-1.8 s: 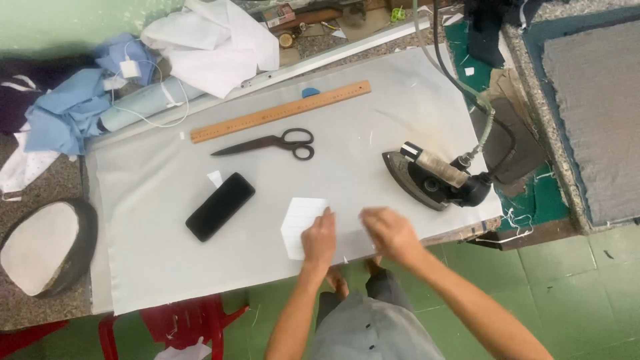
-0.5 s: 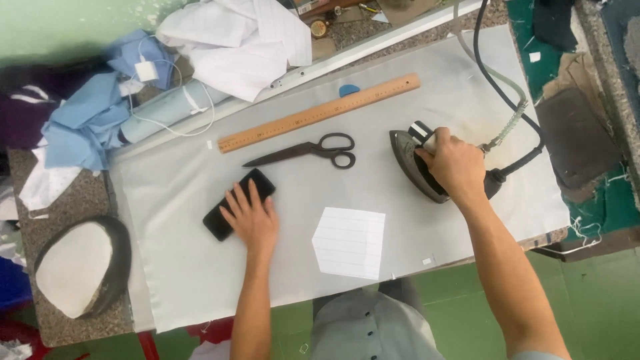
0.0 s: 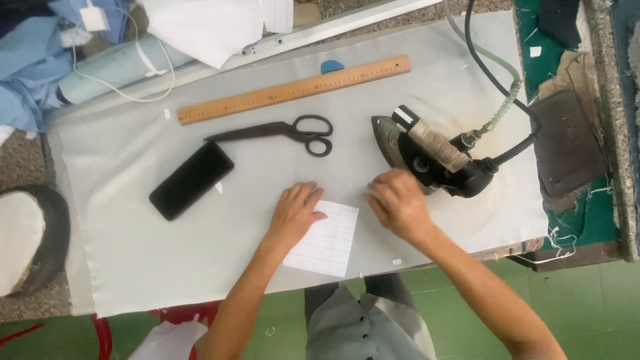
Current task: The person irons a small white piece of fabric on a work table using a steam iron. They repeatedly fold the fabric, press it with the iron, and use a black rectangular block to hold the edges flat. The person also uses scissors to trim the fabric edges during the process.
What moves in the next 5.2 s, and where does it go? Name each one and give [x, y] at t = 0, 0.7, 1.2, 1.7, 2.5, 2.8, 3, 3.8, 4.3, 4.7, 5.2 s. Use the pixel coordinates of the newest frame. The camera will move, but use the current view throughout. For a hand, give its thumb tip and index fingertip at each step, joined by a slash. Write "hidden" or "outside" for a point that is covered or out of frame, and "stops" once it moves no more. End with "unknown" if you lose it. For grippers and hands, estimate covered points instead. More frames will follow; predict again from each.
small white striped fabric piece: [324, 239] [323, 241] [323, 241] [310, 237] [310, 235] [309, 235] [310, 234] [308, 234] [325, 238] [326, 237] [309, 235]
black steam iron: [433, 156] [433, 156] [433, 156] [433, 156] [433, 156] [433, 156] [433, 156] [432, 182] [441, 171] stops
left hand: [327, 215]/[322, 191] [318, 210]/[311, 210] [310, 217]/[313, 216] [360, 246]/[349, 220] [364, 250]/[350, 217] [365, 249]/[350, 215] [366, 247]/[352, 214] [364, 249]/[353, 219] [334, 211]/[327, 207] [321, 210]/[326, 211] [353, 232]/[351, 212]
right hand: [368, 194]/[369, 189] [348, 220]/[351, 201] [355, 223]/[351, 220] [359, 229]/[352, 219] [364, 229]/[356, 218] [362, 229]/[355, 215] [362, 227]/[355, 214] [409, 180]/[426, 153] [354, 211]/[353, 201] [357, 218]/[354, 216] [357, 224]/[353, 215]

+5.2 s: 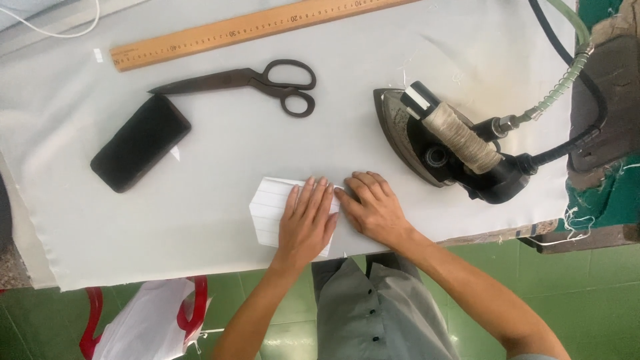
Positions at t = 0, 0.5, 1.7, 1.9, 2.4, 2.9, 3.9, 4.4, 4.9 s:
small white striped fabric piece: [283, 214] [283, 214] [299, 215] [296, 189] [303, 179] [304, 179] [304, 180] [299, 218] [300, 237]
left hand: [336, 211]/[334, 189] [336, 223]/[325, 188] [287, 185]/[287, 185] [269, 191]/[269, 197] [279, 232]/[288, 227] [275, 235]/[287, 232] [290, 229]/[285, 219] [274, 269]/[275, 266] [282, 198]/[278, 204]
right hand: [342, 201]/[337, 191] [337, 219]/[338, 191] [329, 182]/[327, 181] [324, 180]/[320, 185] [357, 218]/[350, 216] [357, 221]/[348, 215] [348, 217]/[344, 208] [337, 249]/[334, 246] [336, 215]/[336, 214]

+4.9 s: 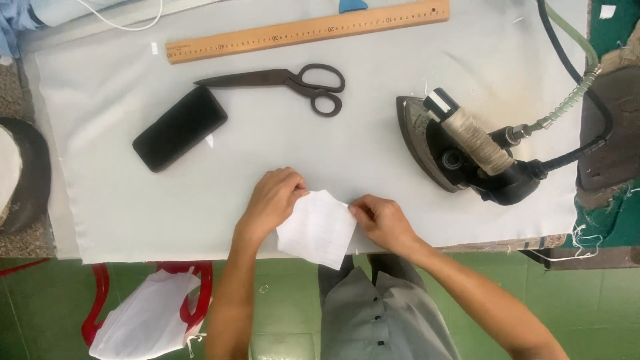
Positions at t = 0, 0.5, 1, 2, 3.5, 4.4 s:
small white striped fabric piece: [317, 228] [320, 212] [283, 192] [294, 180] [318, 225] [302, 217]
left hand: [304, 190]/[300, 195] [310, 182]/[305, 181] [269, 173]/[272, 169] [279, 211]/[287, 201] [326, 193]/[317, 196] [355, 227]/[348, 197]
right hand: [353, 210]/[353, 210] [355, 201]/[353, 198] [316, 167]/[309, 156] [337, 192]/[335, 187] [348, 203]/[350, 178] [385, 191]/[375, 183]

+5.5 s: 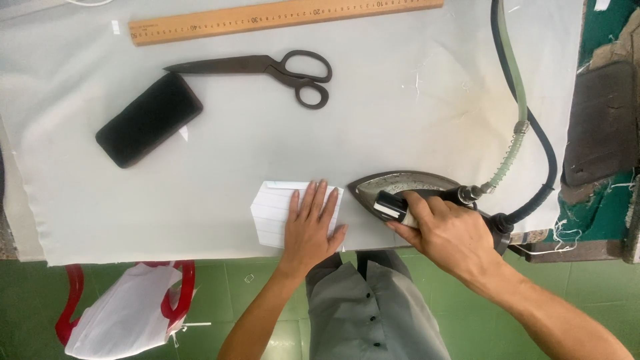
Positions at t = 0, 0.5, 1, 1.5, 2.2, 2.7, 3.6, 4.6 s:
black steam iron: [425, 208] [418, 207] [416, 205] [412, 203] [412, 201] [420, 200] [415, 196] [400, 193]
left hand: [347, 224]/[338, 191] [347, 222]/[338, 190] [336, 220]/[328, 188] [335, 219]/[328, 187] [337, 217]/[326, 188] [343, 223]/[336, 192] [334, 221]/[328, 191] [331, 218]/[325, 188]
right hand: [396, 223]/[410, 195] [386, 225]/[399, 199] [383, 221]/[395, 197] [378, 221]/[390, 197] [381, 220]/[392, 195] [386, 220]/[401, 193] [386, 219]/[394, 188] [367, 214]/[371, 184]

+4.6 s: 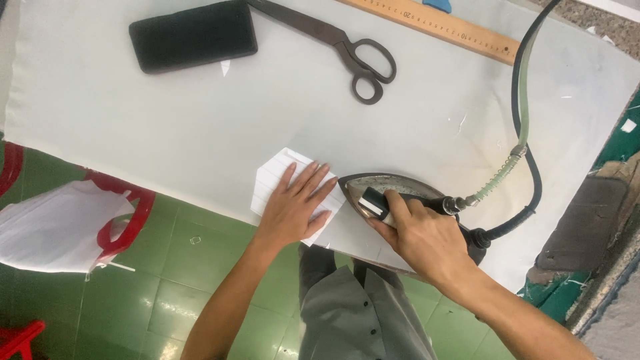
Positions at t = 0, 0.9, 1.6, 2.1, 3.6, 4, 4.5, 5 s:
small white striped fabric piece: [293, 193] [307, 198] [307, 197] [304, 201] stops
black steam iron: [410, 214] [405, 207] [404, 206] [389, 195] [392, 194] [378, 185] [369, 177] [357, 170]
left hand: [331, 212]/[337, 181] [319, 197]/[316, 160] [319, 196]/[317, 159] [317, 193]/[316, 158] [306, 190]/[302, 153] [306, 189]/[301, 153] [305, 186]/[295, 149] [301, 183]/[287, 145]
right hand: [375, 221]/[390, 194] [372, 220]/[385, 189] [373, 219]/[384, 189] [360, 206]/[374, 181] [362, 204]/[374, 180] [351, 194]/[363, 170] [334, 192]/[355, 164] [323, 178]/[344, 155]

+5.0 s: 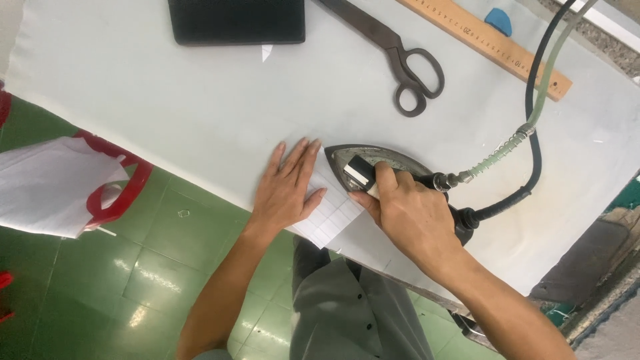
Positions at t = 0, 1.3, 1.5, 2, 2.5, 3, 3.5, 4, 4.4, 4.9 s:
black steam iron: [397, 190] [383, 190] [383, 189] [385, 193] [384, 198] [389, 197] [388, 195] [384, 187] [386, 187] [447, 238]
black rectangular block: [237, 19] [217, 121] [227, 152] [231, 127] [232, 113] [234, 112] [239, 129] [242, 118] [244, 123] [323, 153]
left hand: [326, 187]/[321, 147] [241, 139]/[199, 113] [252, 169]/[212, 148] [253, 146]/[216, 119] [254, 134]/[217, 102] [256, 133]/[219, 100] [264, 147]/[238, 111] [272, 137]/[248, 96] [270, 142]/[255, 99] [323, 178]/[358, 150]
right hand: [360, 193]/[384, 171] [348, 183]/[371, 165] [351, 178]/[373, 173] [354, 182]/[375, 178] [354, 190]/[375, 181] [354, 190]/[375, 180] [357, 185]/[374, 178] [360, 183]/[375, 176] [360, 184]/[375, 174] [411, 235]/[431, 226]

